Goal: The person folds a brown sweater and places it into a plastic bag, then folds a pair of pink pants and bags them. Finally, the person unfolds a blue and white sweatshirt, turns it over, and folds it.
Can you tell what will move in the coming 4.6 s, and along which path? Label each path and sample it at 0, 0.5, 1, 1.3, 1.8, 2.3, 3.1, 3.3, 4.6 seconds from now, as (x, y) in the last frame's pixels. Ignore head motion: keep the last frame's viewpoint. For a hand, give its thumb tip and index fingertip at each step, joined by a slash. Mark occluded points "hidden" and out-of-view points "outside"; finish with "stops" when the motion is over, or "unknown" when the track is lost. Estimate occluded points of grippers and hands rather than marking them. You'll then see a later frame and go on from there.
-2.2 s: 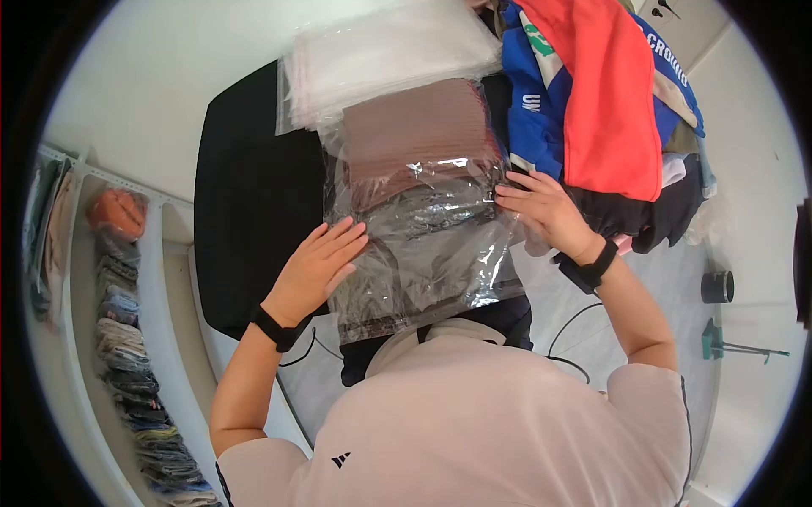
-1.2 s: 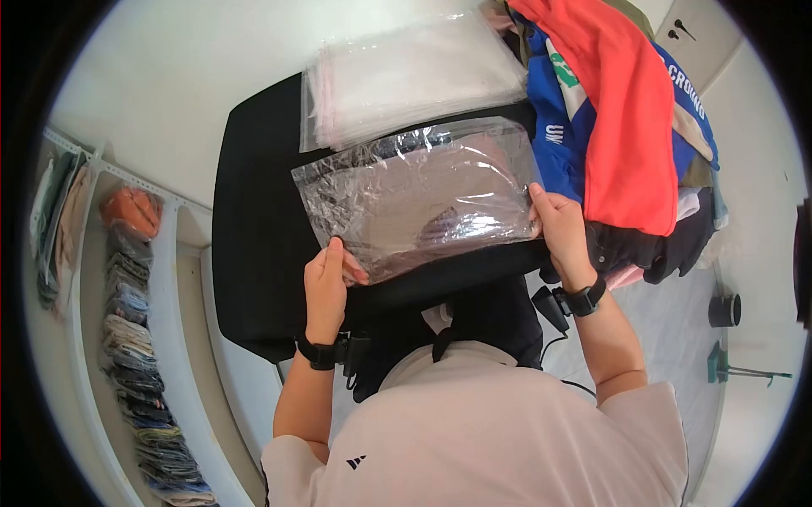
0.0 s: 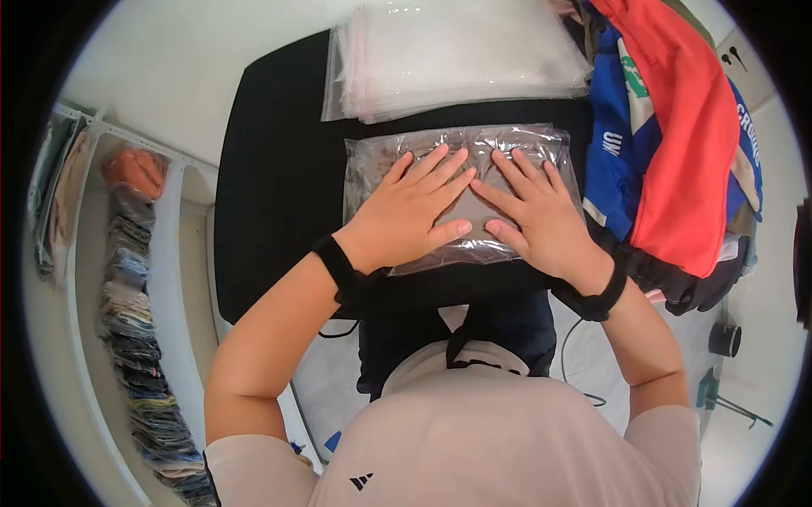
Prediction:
brown sweater in clear plastic bag: (463, 199) (462, 186) (469, 196) (465, 185) (471, 199) (486, 204) (446, 170) (438, 166) (439, 197)
left hand: (459, 229)/(469, 171) (458, 224)/(469, 171) (446, 212)/(461, 153) (441, 212)/(452, 156) (442, 209)/(452, 147) (418, 265)/(437, 206) (291, 172)/(341, 142) (337, 227)/(360, 169) (349, 204)/(346, 217)
right hand: (490, 226)/(481, 184) (488, 222)/(480, 183) (505, 227)/(492, 170) (501, 224)/(488, 168) (506, 224)/(490, 169) (527, 218)/(516, 173) (525, 193)/(518, 156) (521, 180)/(515, 156) (537, 212)/(533, 215)

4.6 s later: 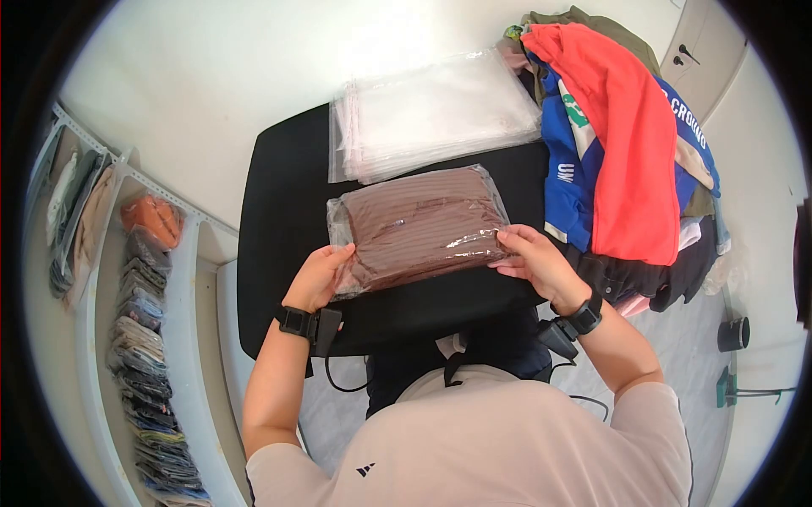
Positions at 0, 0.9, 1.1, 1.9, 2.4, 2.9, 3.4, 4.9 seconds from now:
brown sweater in clear plastic bag: (419, 228) (276, 244) (269, 208) (278, 145) stops
coral pink pants: (627, 139) (627, 139) (627, 139) (627, 139) (621, 119) (548, 235) (515, 251) (727, 327)
left hand: (354, 245)/(352, 256) (252, 300)/(258, 297) (258, 253)/(261, 253) (273, 177)/(288, 179) (288, 201)/(301, 205) (357, 205)/(373, 207) (472, 185)/(471, 174) (695, 200)/(698, 172)
right hand: (499, 235)/(499, 241) (351, 214)/(353, 208) (382, 207)/(377, 206) (495, 194)/(484, 194) (648, 100)/(663, 106) (527, 327)/(514, 308) (516, 189)/(517, 179) unknown

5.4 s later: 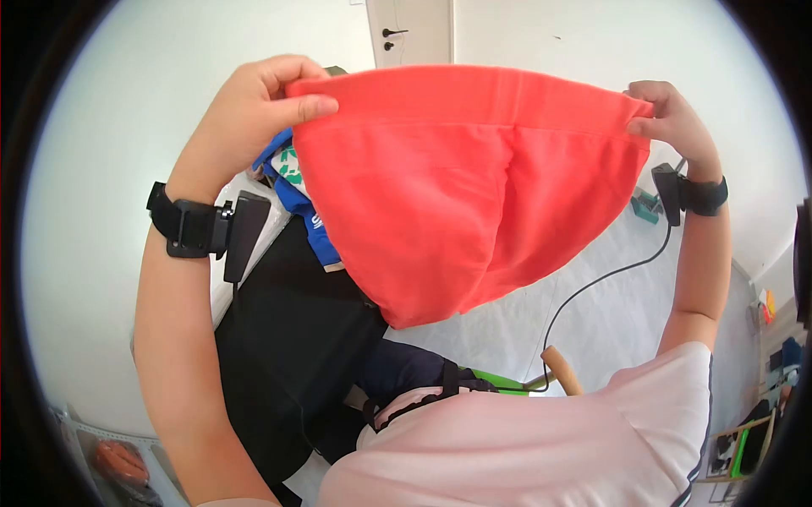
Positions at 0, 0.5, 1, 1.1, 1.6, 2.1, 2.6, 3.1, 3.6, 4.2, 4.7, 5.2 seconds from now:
coral pink pants: (472, 184) (489, 189) (489, 201) (487, 200) (471, 221) (460, 256) (453, 231) (455, 235) (456, 236) (424, 258) (311, 238) (214, 350)
left hand: (330, 106)/(330, 102) (359, 119)/(339, 129) (374, 116)/(378, 113) (372, 117)/(378, 117) (441, 166)/(439, 167) (461, 192)/(460, 185) (431, 189)/(435, 178) (420, 174)/(423, 169) (417, 187)/(418, 177) (408, 227)/(402, 207) (285, 152)/(278, 143) unknown
right hand: (622, 126)/(649, 121) (627, 132)/(648, 135) (609, 131)/(599, 123) (604, 134)/(597, 125) (517, 191)/(507, 182) (466, 189)/(464, 186) (529, 210)/(525, 196) (519, 208)/(524, 199) (497, 203)/(507, 182) (479, 254)/(471, 209) (426, 303)/(424, 266) (427, 278)/(421, 275)

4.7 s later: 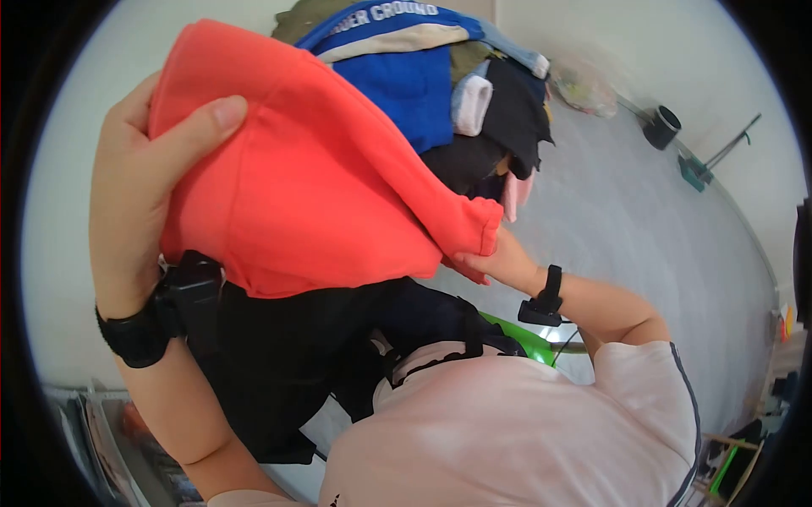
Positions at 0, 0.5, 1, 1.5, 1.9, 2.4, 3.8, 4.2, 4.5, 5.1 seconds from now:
coral pink pants: (317, 190) (208, 334) (179, 309) (265, 329) (268, 326) (272, 321) (244, 351) (246, 352) (252, 344) (265, 301)
right hand: (460, 260)/(460, 214) (463, 227)/(455, 223) (344, 93)/(345, 81) (401, 185)/(363, 188) (392, 158)/(364, 154) (410, 157)/(399, 153) (278, 349)/(254, 337) (286, 364)/(262, 346) (284, 361)/(261, 345) (283, 357)/(267, 337)

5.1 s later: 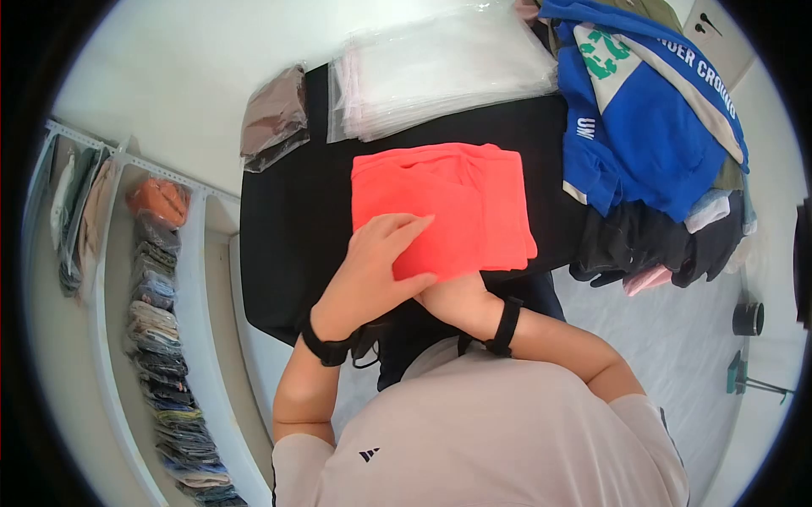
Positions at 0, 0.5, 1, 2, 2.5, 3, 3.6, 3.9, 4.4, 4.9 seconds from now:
coral pink pants: (441, 209) (436, 217) (417, 205) (361, 212) (376, 211) (429, 213) (428, 216) (429, 216) (430, 213) (423, 221)
left hand: (424, 279)/(431, 215) (376, 279)/(380, 237) (392, 314)/(391, 303) (404, 226)/(398, 196) (377, 246)/(374, 236) (413, 310)/(422, 283) (415, 291)/(435, 256) (420, 288)/(434, 250) (424, 280)/(430, 245) (352, 247)/(342, 239)
right hand: (404, 273)/(402, 241) (527, 191)/(535, 185) (417, 133)/(409, 137) (295, 153)/(294, 153) (281, 151)/(283, 154) (487, 189)/(494, 198) (480, 199)/(481, 203) (486, 170)/(492, 160) (492, 215)/(498, 225) (497, 269)/(471, 234)

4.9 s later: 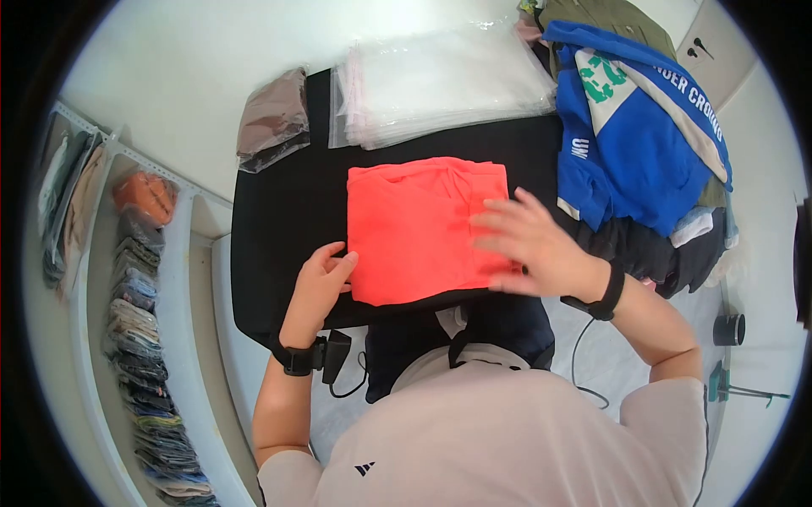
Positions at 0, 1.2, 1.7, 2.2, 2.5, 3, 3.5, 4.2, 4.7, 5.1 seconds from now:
coral pink pants: (429, 231) (443, 222) (424, 224) (571, 225) (564, 226) (578, 227) (651, 245) (622, 236) (538, 263) (496, 270)
clear plastic bag: hidden hidden hidden (439, 82) (447, 83) (437, 87) (446, 184) (421, 168) (419, 169) (412, 151)
left hand: (355, 254)/(343, 245) (405, 268)/(427, 232) (349, 156)/(349, 149) (363, 118)/(365, 110) (357, 117)/(357, 117) (408, 157)/(400, 154) (376, 257)/(371, 215) (441, 281)/(443, 247) (387, 236)/(407, 191) (413, 236)/(440, 174)
right hand: (500, 279)/(478, 244) (458, 300)/(442, 274) (453, 268)/(435, 245) (612, 212)/(578, 199) (603, 213)/(571, 203) (618, 216)/(583, 201) (656, 258)/(630, 249) (625, 263)/(645, 231) (562, 259)/(551, 238) (502, 267)/(496, 252)

